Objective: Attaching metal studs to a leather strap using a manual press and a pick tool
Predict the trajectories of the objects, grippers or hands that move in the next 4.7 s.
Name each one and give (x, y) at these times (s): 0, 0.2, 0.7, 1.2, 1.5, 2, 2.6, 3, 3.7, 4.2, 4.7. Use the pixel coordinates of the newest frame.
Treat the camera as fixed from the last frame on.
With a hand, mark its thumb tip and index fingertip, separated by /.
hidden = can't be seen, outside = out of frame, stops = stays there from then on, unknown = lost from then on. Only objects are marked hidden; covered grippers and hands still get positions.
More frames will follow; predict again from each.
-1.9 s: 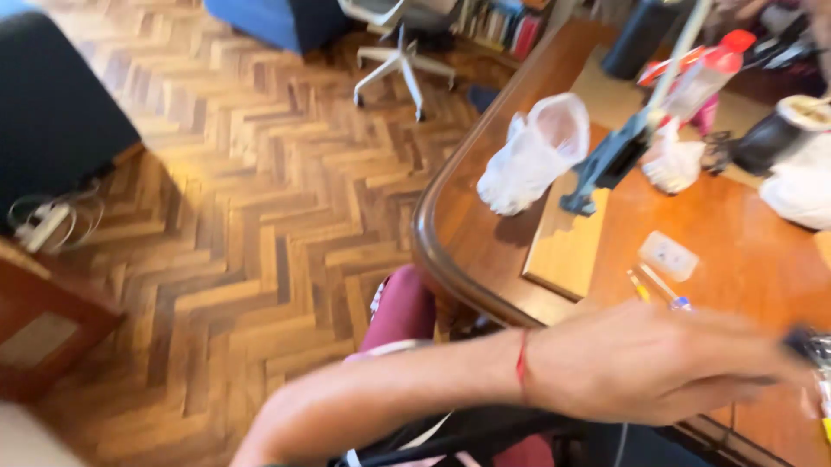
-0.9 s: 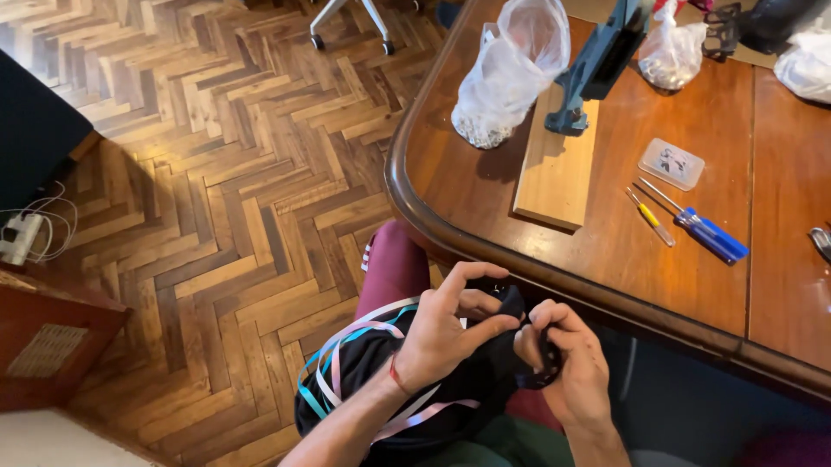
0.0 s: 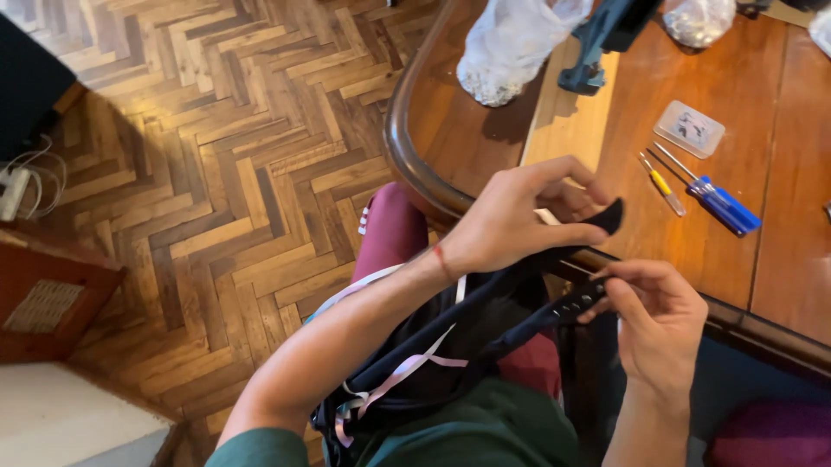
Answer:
black strap: (605, 221) (564, 229) (518, 221) (521, 250) (524, 259) (567, 304) (608, 316) (640, 307) (642, 292) (615, 299) (575, 316)
black strap with a row of studs: (571, 305) (573, 295) (533, 325) (550, 311) (548, 309) hidden hidden hidden hidden hidden hidden
left hand: (607, 243)/(599, 205) (562, 250)/(555, 217) (518, 240)/(507, 212) (514, 266)/(508, 237) (517, 275)/(514, 244) (560, 312)/(546, 281) (541, 320)/(548, 310) (570, 335)/(576, 319) (588, 311)/(590, 334) (575, 354)/(572, 329) (546, 351)/(556, 306)
right hand: (608, 279)/(611, 270) (599, 281)/(603, 270) (549, 292)/(551, 286) (551, 327)/(566, 299) (532, 332)/(557, 292) (586, 329)/(580, 321) (640, 315)/(660, 300) (671, 286)/(706, 263) (674, 252)/(729, 238) (631, 265)/(674, 238) (589, 305)/(605, 258)

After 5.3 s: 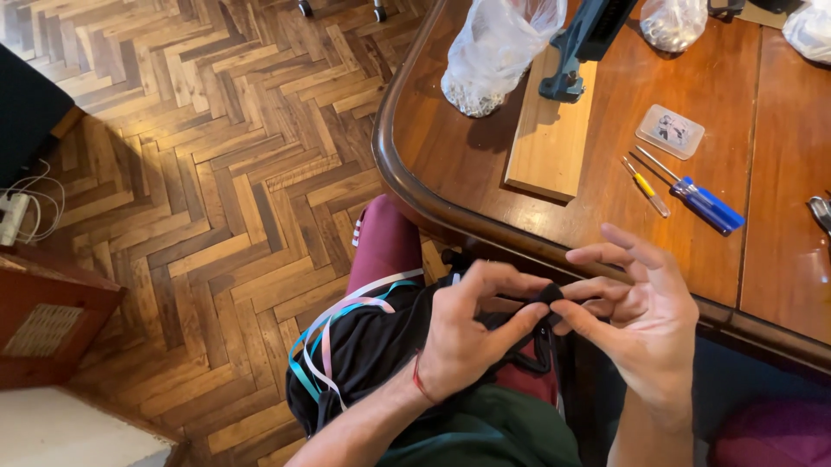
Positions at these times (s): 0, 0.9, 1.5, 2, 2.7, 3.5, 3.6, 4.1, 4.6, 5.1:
black strap: (545, 301) (499, 285) (500, 289) (502, 286) (505, 288) (489, 274) (489, 277) (489, 274) (492, 283) (489, 287)
yellow-handled pick tool: (644, 185) (651, 233) (548, 342) (539, 337) (528, 328) (509, 317) (509, 317) (509, 316) (513, 321) (508, 323)
left hand: (542, 310)/(526, 290) (504, 300)/(499, 271) (508, 307)/(496, 280) (511, 305)/(497, 274) (510, 305)/(500, 278) (490, 286)/(489, 276) (490, 287)/(486, 279) (493, 293)/(456, 262) (495, 297)/(460, 269) (490, 300)/(462, 267)
right hand: (559, 311)/(605, 232) (650, 232)/(664, 232) (546, 366)/(572, 349) (533, 354)/(557, 346) (512, 335)/(535, 331) (502, 341)/(515, 322) (506, 336)/(516, 321) (504, 338)/(516, 324) (506, 337)/(521, 329) (502, 340)/(514, 336)

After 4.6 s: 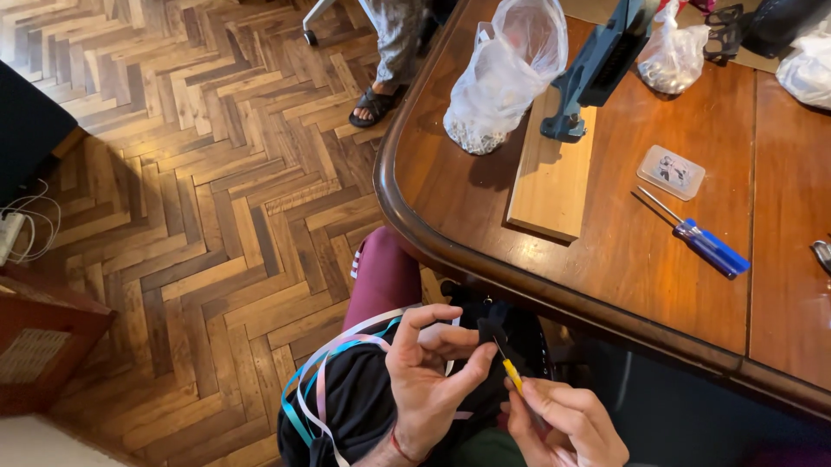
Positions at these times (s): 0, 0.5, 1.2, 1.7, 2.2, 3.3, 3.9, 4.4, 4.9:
black strap: (491, 332) (488, 338) (489, 352) (491, 332) (492, 341) (492, 317) (497, 301) (487, 296) (463, 295)
yellow-handled pick tool: (513, 375) (508, 376) (508, 386) (521, 376) (509, 375) (518, 358) (518, 336) (513, 328) (680, 239)
left hand: (494, 347)/(458, 316) (489, 350)/(461, 316) (493, 359)/(465, 329) (493, 347)/(464, 301) (491, 347)/(465, 316) (492, 327)/(461, 270) (497, 313)/(469, 276) (488, 304)/(465, 276) (465, 302)/(442, 273)
right hand: (506, 390)/(522, 384) (501, 393)/(514, 391) (500, 404)/(515, 397) (518, 393)/(530, 392) (494, 387)/(511, 394) (513, 374)/(524, 371) (513, 353)/(521, 355) (510, 350)/(521, 337) (686, 255)/(693, 249)

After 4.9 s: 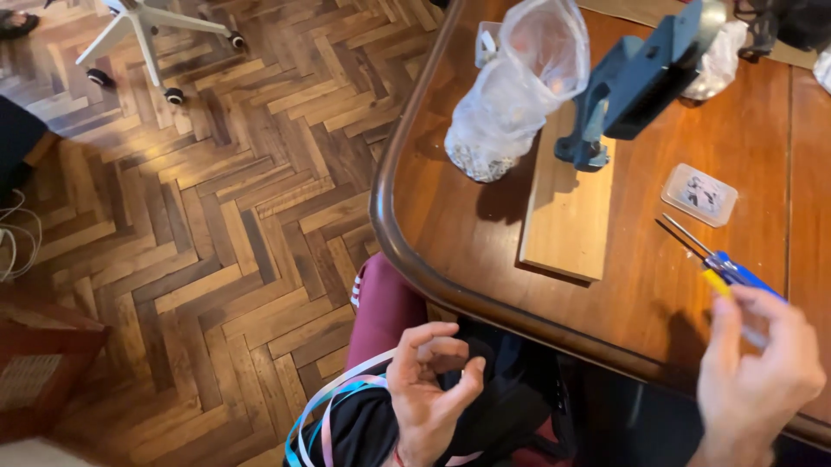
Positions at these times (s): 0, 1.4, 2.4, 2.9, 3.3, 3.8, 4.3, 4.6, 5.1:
black strap: (478, 353) (426, 410) (444, 427) (459, 441) (474, 461) (475, 458) outside outside outside
yellow-handled pick tool: (721, 288) (668, 294) stops
small metal stud post: hidden hidden hidden (527, 360) (511, 392) (493, 430) (475, 466) outside outside
left hand: (480, 359)/(454, 329) (429, 414)/(396, 392) (447, 431)/(413, 411) (465, 450)/(431, 426) (476, 460)/(446, 437) (477, 462)/(452, 439) outside/(450, 460) outside outside/(472, 458)
right hand: (724, 298)/(732, 292) (520, 139)/(535, 134) (505, 130)/(501, 128) (498, 364)/(497, 352) outside (489, 462)/(504, 462) outside outside outside/(502, 465)

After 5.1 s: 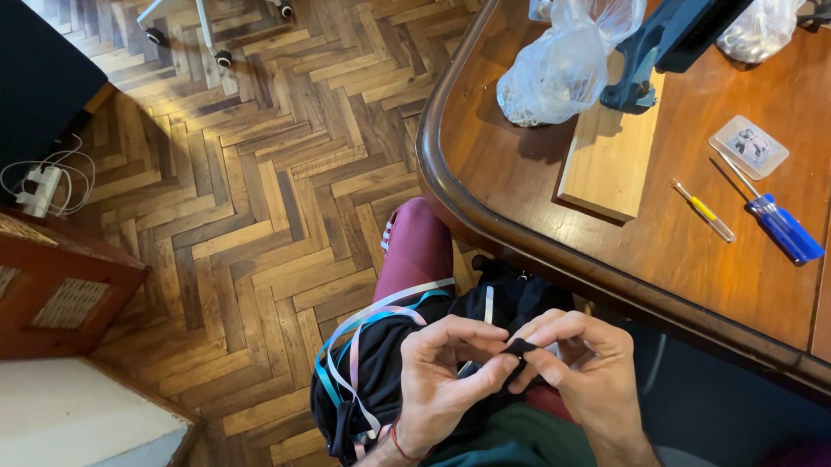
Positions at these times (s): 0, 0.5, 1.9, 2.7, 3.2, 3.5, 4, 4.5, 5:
black strap: (518, 349) (517, 340) (450, 310) (462, 321) (470, 323) (486, 336) (497, 352) (510, 366) (514, 362)
small metal stud post: (521, 357) (519, 353) hidden hidden hidden (491, 341) hidden hidden hidden
small metal stud cap: hidden hidden hidden hidden (554, 225) (538, 282) (515, 366) (518, 378) (514, 355)
left hand: (514, 360)/(502, 335) (511, 350)/(500, 316) (447, 325)/(450, 326) (467, 332)/(458, 311) (474, 325)/(465, 314) (488, 336)/(483, 331) (492, 343)/(477, 338) (503, 364)/(488, 350) (509, 363)/(498, 349)
right hand: (523, 352)/(528, 345) (527, 348)/(539, 319) (585, 4)/(581, 7) (593, 27)/(579, 19) (551, 239)/(559, 227) (524, 352)/(545, 342) (507, 379)/(528, 365) (513, 383)/(530, 375) (520, 382)/(531, 364)

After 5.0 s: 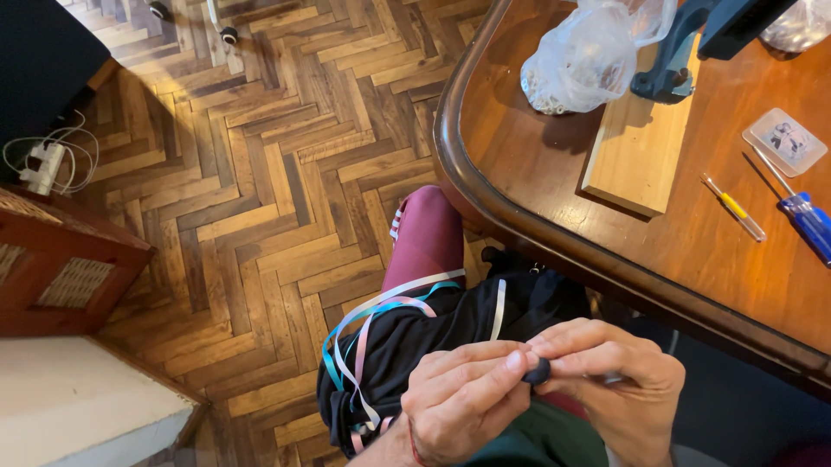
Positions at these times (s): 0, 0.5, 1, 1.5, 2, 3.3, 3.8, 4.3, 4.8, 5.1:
black strap: (536, 371) (546, 364) (525, 314) (521, 303) (518, 295) (522, 293) (522, 293) (522, 294) (524, 298) (526, 300)
yellow-handled pick tool: (734, 208) (734, 208) (734, 208) (734, 208) (754, 210) (559, 343) (560, 345) (555, 337) (546, 328) (540, 331)
small metal stud cap: (534, 361) (530, 339) (526, 320) (524, 295) (522, 287) (529, 286) (529, 286) (530, 289) (530, 293) (532, 298)
left hand: (531, 371)/(522, 358) (537, 363)/(531, 347) (517, 320)/(517, 310) (519, 324)/(520, 282) (519, 321)/(516, 272) (527, 321)/(520, 269) (529, 319)/(521, 269) (528, 320)/(522, 270) (530, 326)/(523, 273) (526, 329)/(524, 279)
right hand: (540, 391)/(553, 372) (548, 372)/(562, 370) (520, 343)/(541, 318) (627, 295)/(646, 275) (754, 225)/(768, 225) (551, 365)/(573, 362) (552, 366)/(574, 362) (546, 355)/(564, 352) (536, 353)/(557, 363) (524, 358)/(545, 366)

